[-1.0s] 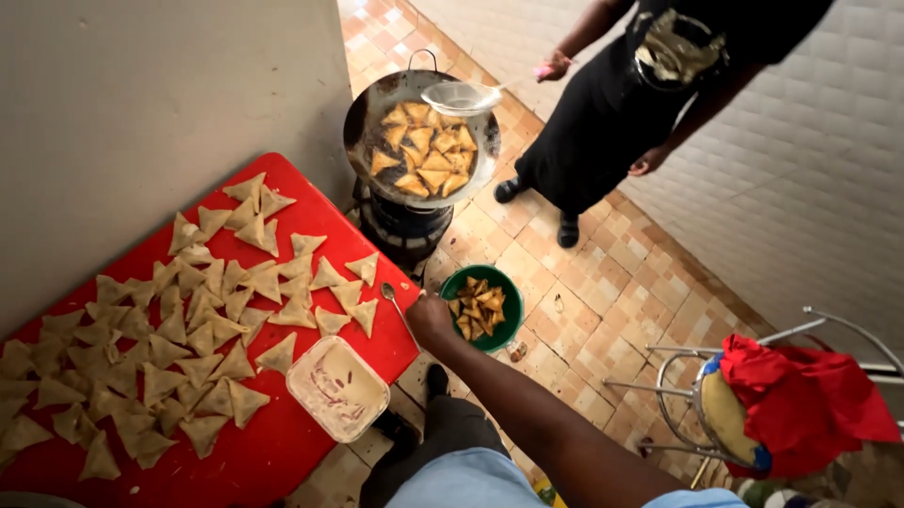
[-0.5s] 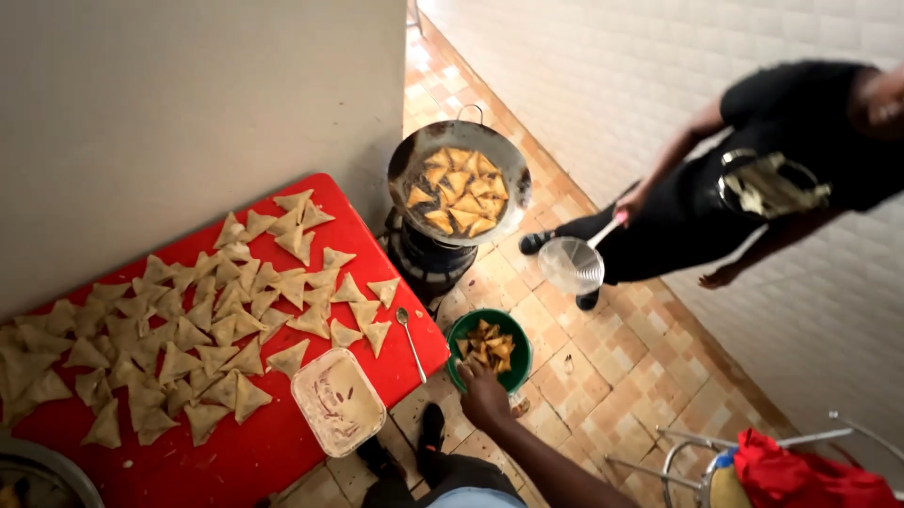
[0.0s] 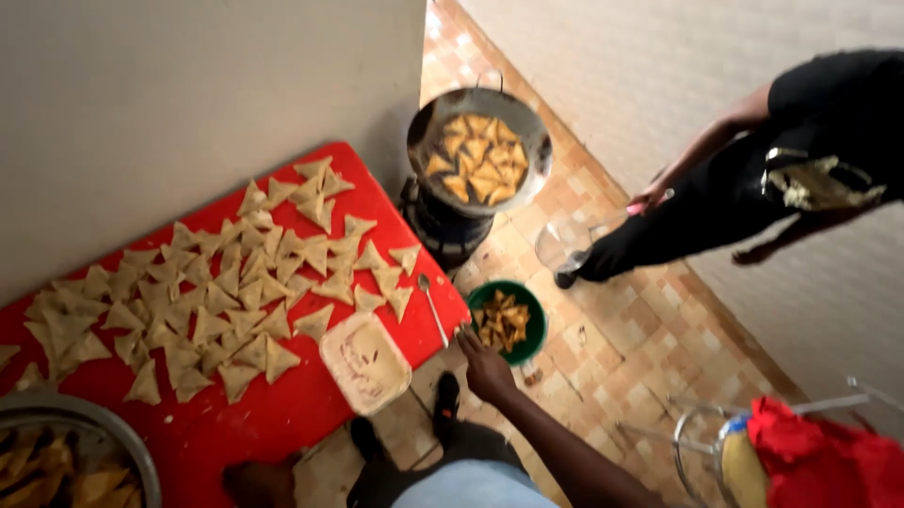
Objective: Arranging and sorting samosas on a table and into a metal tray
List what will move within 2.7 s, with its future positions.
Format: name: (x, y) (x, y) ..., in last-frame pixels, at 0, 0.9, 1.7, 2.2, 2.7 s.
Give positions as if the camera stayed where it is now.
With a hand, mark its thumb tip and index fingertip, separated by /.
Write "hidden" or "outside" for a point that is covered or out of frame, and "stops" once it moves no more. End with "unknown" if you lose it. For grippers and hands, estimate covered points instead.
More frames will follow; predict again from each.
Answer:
right hand: (473, 363)/(456, 332) (450, 387)/(448, 333) (462, 386)/(458, 336) (490, 390)/(496, 357) (495, 449)/(510, 417)

